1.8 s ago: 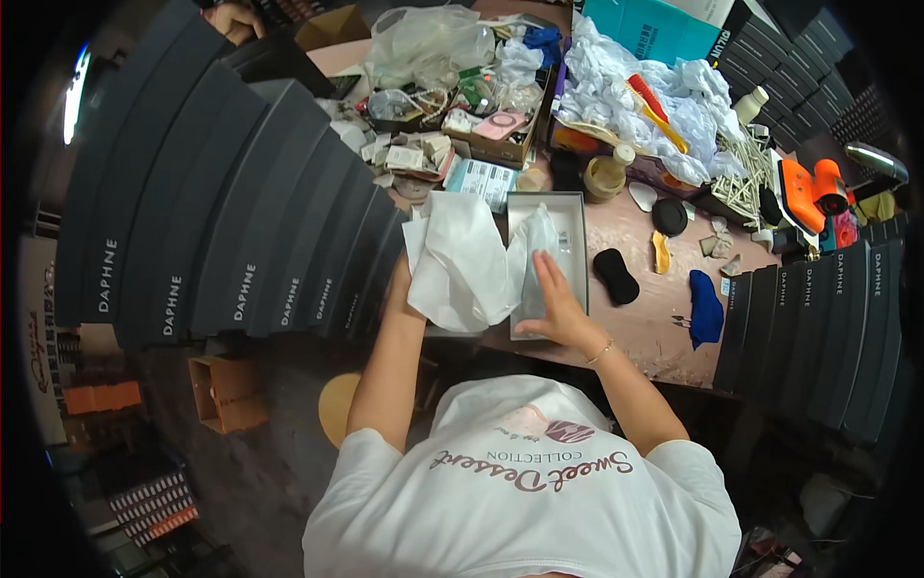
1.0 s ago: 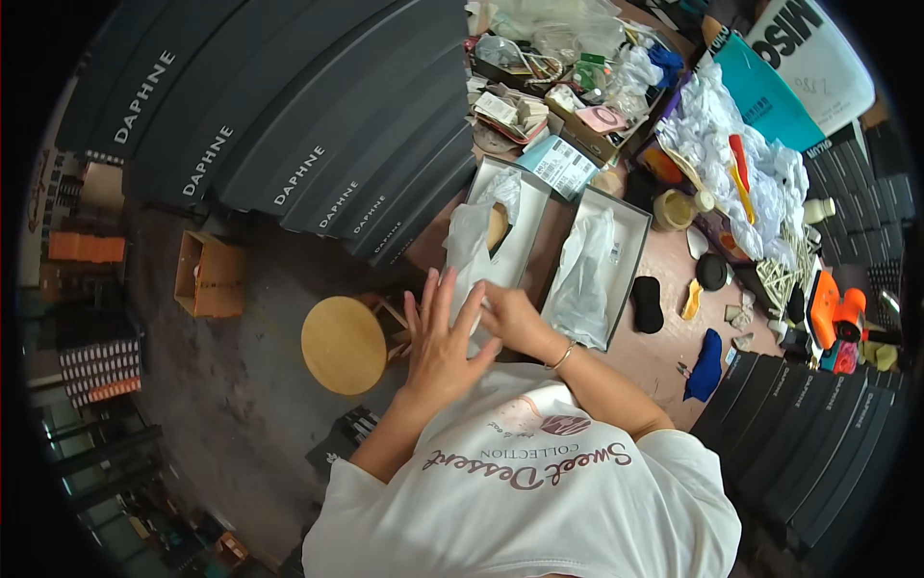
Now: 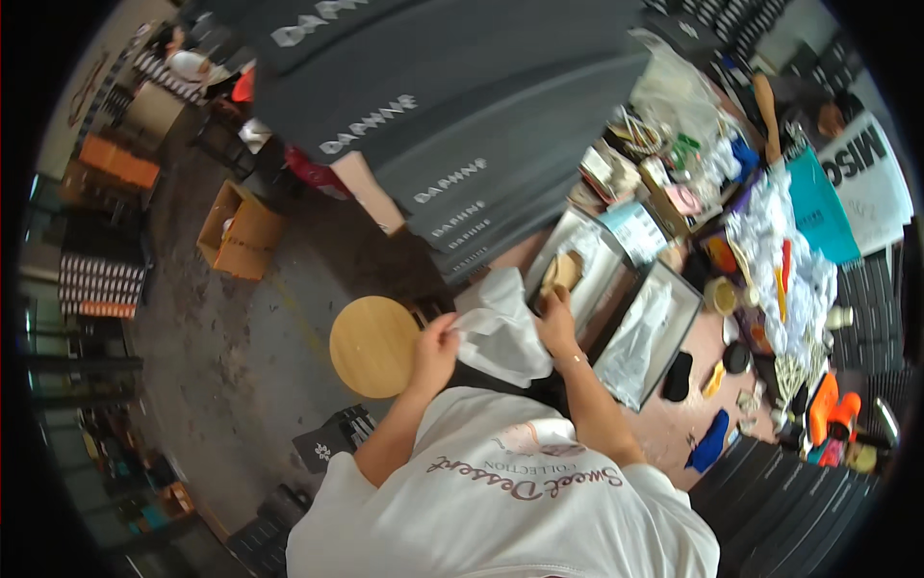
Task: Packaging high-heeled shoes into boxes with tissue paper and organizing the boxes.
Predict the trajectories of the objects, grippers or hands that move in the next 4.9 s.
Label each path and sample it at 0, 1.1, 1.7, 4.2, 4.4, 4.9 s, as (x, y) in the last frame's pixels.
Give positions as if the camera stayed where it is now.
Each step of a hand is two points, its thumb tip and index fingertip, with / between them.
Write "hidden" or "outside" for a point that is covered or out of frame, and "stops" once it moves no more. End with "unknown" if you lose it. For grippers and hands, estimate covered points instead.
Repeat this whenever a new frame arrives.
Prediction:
white tissue shoe bag: (500, 329) (632, 435) (630, 411) (689, 380) (663, 331) (646, 317)
high-heeled shoe with tan insole: (563, 269) (661, 431) hidden hidden hidden hidden
tissue-wrapped shoe: (637, 340) (637, 340) hidden (642, 321) (619, 328) (611, 329)
gray shoebox lid with white logo: (585, 267) (585, 267) (585, 267) (585, 267) (585, 267) (553, 275)
left hand: (454, 334)/(454, 323) (639, 474)/(652, 466) (583, 354)/(599, 342) (649, 356)/(670, 320) (630, 345)/(647, 338) (564, 338)/(553, 327)
right hand: (526, 311)/(550, 292) (668, 452)/(661, 423) (682, 458)/(687, 424) (663, 416)/(687, 392) (653, 363)/(677, 345) (632, 358)/(656, 344)

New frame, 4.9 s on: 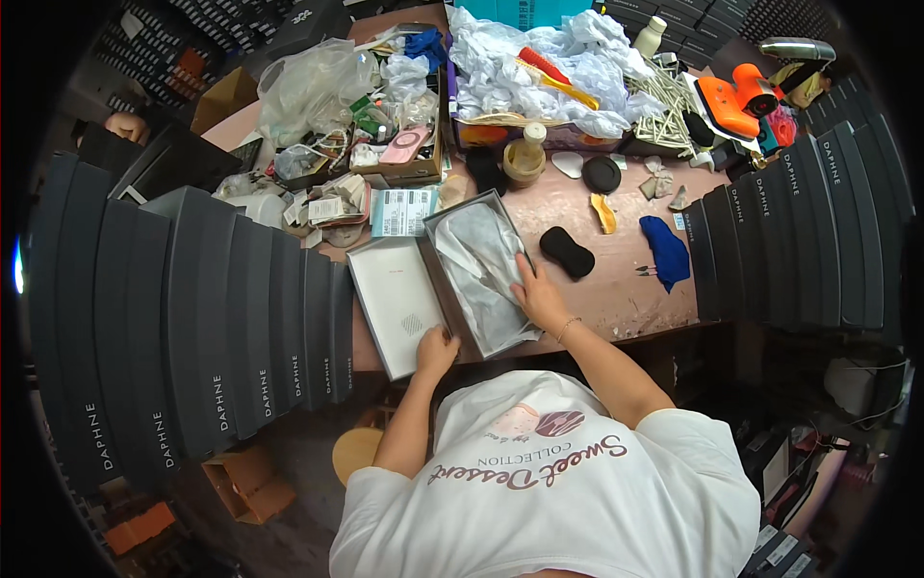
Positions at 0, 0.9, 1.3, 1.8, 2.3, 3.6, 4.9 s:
dark gray shoebox: (484, 275) (481, 279) (491, 280) (795, 246) hidden hidden hidden
gray shoebox lid with white logo: (400, 305) (478, 273) (478, 281) (777, 178) hidden hidden hidden
left hand: (455, 334)/(442, 335) (459, 297)/(454, 300) (460, 324)/(471, 316) (557, 224)/(622, 194) unknown
right hand: (514, 291)/(520, 259) (504, 280)/(519, 267) (523, 331)/(537, 275) (698, 443)/(794, 414) unknown

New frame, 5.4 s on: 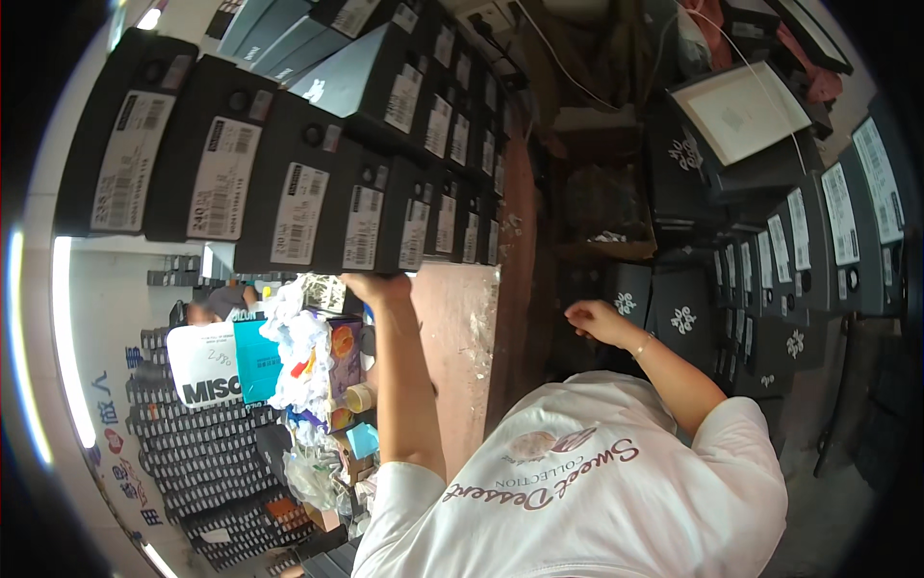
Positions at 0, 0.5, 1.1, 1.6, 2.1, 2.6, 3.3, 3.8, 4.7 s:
dark gray shoebox: (127, 144) (127, 144) (127, 144) (134, 182) (204, 440) (410, 357) (402, 351) stops
gray shoebox lid with white logo: (84, 137) (84, 137) (84, 137) (99, 175) (159, 456) (389, 363) (390, 352) stops
dark gray shoebox, size 240: (217, 166) (217, 166) (217, 166) (234, 206) (295, 445) (477, 380) (467, 375) stops
two gray shoeboxes, size 230: (325, 202) (325, 202) (325, 202) (325, 202) (325, 202) (325, 202) (308, 190) (297, 202) (303, 236)
two gray shoeboxes with white logo: (429, 220) (429, 220) (429, 220) (429, 220) (429, 220) (429, 220) (439, 218) (432, 221) (460, 225)
left hand: (335, 245)/(352, 216) (324, 268)/(337, 258) (236, 287)/(236, 277) (152, 276)/(188, 232) (241, 454)/(238, 424) (423, 378)/(430, 364) (290, 266)/(315, 261) (271, 273)/(297, 271) (280, 299)/(300, 273)
right hand: (568, 318)/(568, 317) (501, 264)/(497, 262) (263, 45)/(257, 9) (242, 123)/(227, 89) (293, 386)/(250, 352) (490, 338)/(462, 328) (470, 199)/(471, 196) (461, 196)/(472, 203) (515, 219)/(504, 224)

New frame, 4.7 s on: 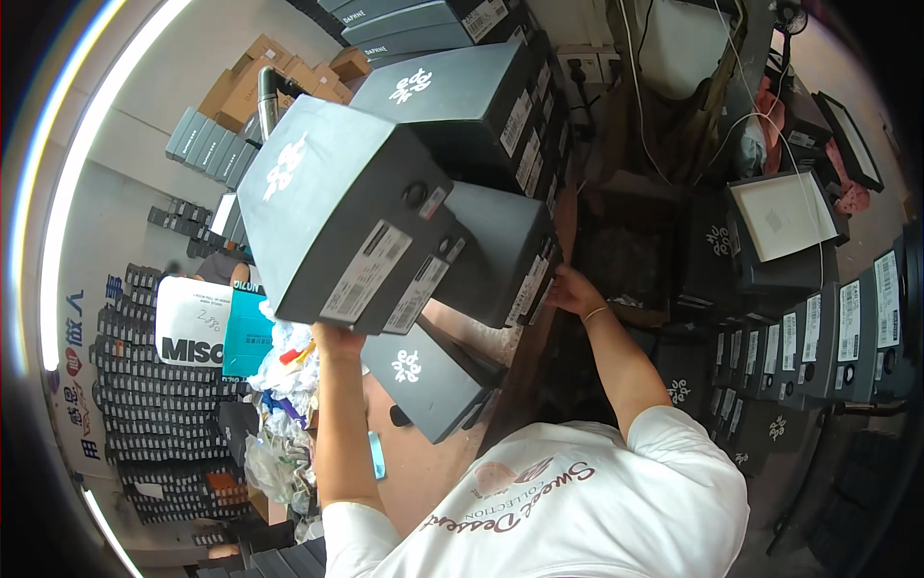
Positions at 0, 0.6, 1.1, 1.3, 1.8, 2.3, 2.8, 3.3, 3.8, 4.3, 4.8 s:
dark gray shoebox: (422, 376) (422, 376) (422, 376) (422, 376) (422, 376) (472, 400) (500, 391) (497, 334) (516, 316) stops
dark gray shoebox, size 240: (476, 405) (476, 405) (476, 405) (476, 405) (480, 407) (484, 409) (501, 397) (456, 359) (530, 318) stops
two gray shoeboxes, size 230: (346, 224) (322, 249) (436, 223) (448, 226) (453, 215) (458, 205) stops
two gray shoeboxes with white logo: (498, 257) (525, 288) (686, 331) (685, 347) (476, 428) (349, 387) (359, 356) (387, 287) (361, 304) stops
left hand: (313, 283)/(341, 262) (295, 295)/(320, 269) (422, 271)/(438, 267) (428, 285)/(443, 279) (434, 415)/(435, 376) (371, 380)/(386, 365) (403, 381)/(424, 368) (363, 362)/(382, 347) (362, 363)/(359, 355) (434, 353)/(439, 361) (435, 357)/(432, 352)
right hand: (554, 265)/(541, 267) (621, 322)/(604, 316) (713, 410)/(700, 399) (701, 448)/(690, 436) (603, 426)/(584, 418) (487, 408)/(483, 409) (502, 376)/(500, 358) (555, 319)/(545, 311) (531, 359)/(526, 362) (482, 411)/(484, 412) (452, 374)/(456, 364)

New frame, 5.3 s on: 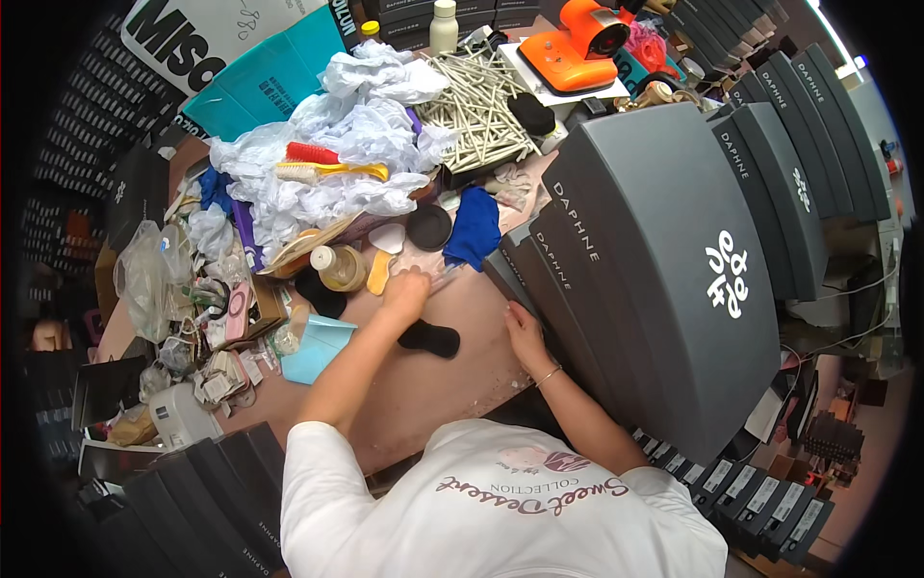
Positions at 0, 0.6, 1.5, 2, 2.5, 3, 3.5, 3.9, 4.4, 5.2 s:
dark gray shoebox: (527, 282) (527, 282) (527, 282) (503, 263) hidden hidden hidden (536, 315) stops
dark gray shoebox, size 240: (505, 282) (505, 282) (505, 282) (596, 334) hidden hidden hidden (521, 318) stops
dark gray Daphne shoebox: hidden hidden hidden hidden hidden hidden (123, 508) (359, 469) (367, 394) (360, 405)
small thread snips: (437, 277) hidden hidden (406, 278) stops
left hand: (416, 287)/(417, 285) (465, 264)/(453, 220) (481, 306)/(482, 285) (583, 322)/(596, 301) (470, 420)/(471, 411) (385, 501)/(385, 487) (290, 552)/(280, 520) (326, 512)/(334, 480) (322, 427)/(334, 416) (336, 459)/(320, 437)
right hand: (505, 312)/(509, 302) (533, 385)/(523, 376) (567, 425)/(554, 404) (615, 363)/(622, 334) (534, 427)/(526, 408) unknown

